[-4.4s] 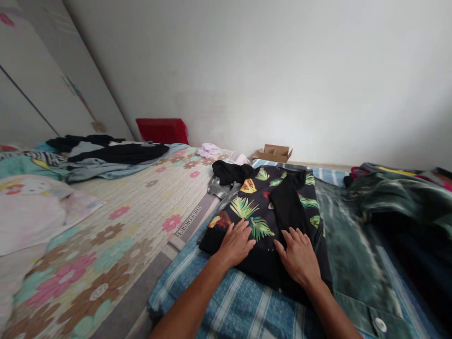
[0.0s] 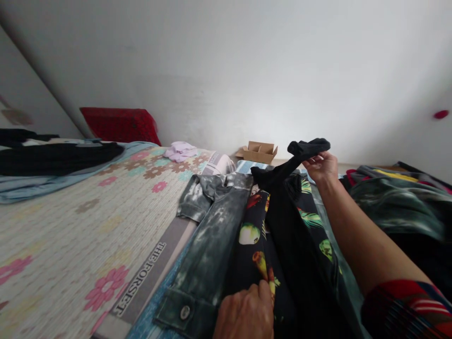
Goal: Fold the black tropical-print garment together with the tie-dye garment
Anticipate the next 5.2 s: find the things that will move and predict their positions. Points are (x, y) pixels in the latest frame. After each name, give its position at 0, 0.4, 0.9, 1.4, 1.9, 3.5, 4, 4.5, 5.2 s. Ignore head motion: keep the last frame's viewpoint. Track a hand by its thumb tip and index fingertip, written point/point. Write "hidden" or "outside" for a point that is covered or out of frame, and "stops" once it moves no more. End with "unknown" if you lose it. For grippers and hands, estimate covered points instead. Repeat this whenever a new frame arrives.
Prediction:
black tropical-print garment: (281, 250) (285, 254) (287, 261) (287, 256) (289, 258) (288, 253) (286, 252) (284, 251) (285, 239)
left hand: (258, 308)/(268, 299) (265, 325)/(275, 311) (254, 332)/(272, 304) (256, 338)/(272, 310) outside (286, 290)/(274, 262) (287, 292)/(276, 265) (280, 288)/(278, 274) (284, 290)/(275, 265)
right hand: (318, 153)/(321, 152) (328, 155)/(331, 155) (338, 179)/(339, 175) (350, 190)/(354, 189) (359, 191)/(362, 189) (366, 212)/(361, 206) unknown

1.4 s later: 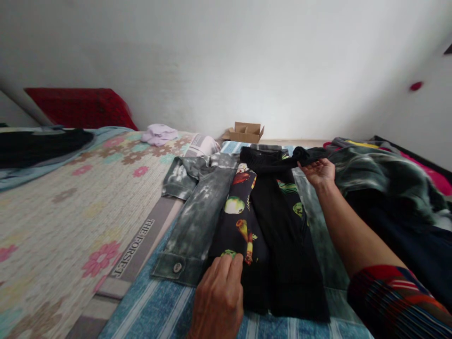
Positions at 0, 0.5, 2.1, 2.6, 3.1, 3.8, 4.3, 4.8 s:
black tropical-print garment: (268, 224) (270, 226) (271, 222) (270, 222) (268, 221) (268, 212) stops
left hand: (231, 277)/(245, 257) (241, 291)/(253, 275) (260, 245)/(252, 226) (260, 246)/(254, 228) (255, 244)/(255, 235) (258, 245)/(253, 229) (255, 244)/(254, 232) unknown
right hand: (318, 161)/(321, 160) (325, 161)/(327, 159) (330, 179)/(327, 175) unknown

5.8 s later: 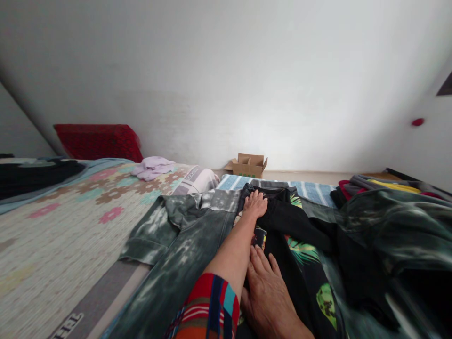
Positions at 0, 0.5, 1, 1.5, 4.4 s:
left hand: (266, 199)/(263, 195) (250, 188)/(256, 184) (251, 189)/(256, 189) (254, 185)/(255, 184) (257, 198)/(258, 199)
right hand: (239, 286)/(242, 253) (233, 287)/(241, 256) (233, 284)/(240, 256) (234, 284)/(240, 256) (343, 261)/(348, 261)

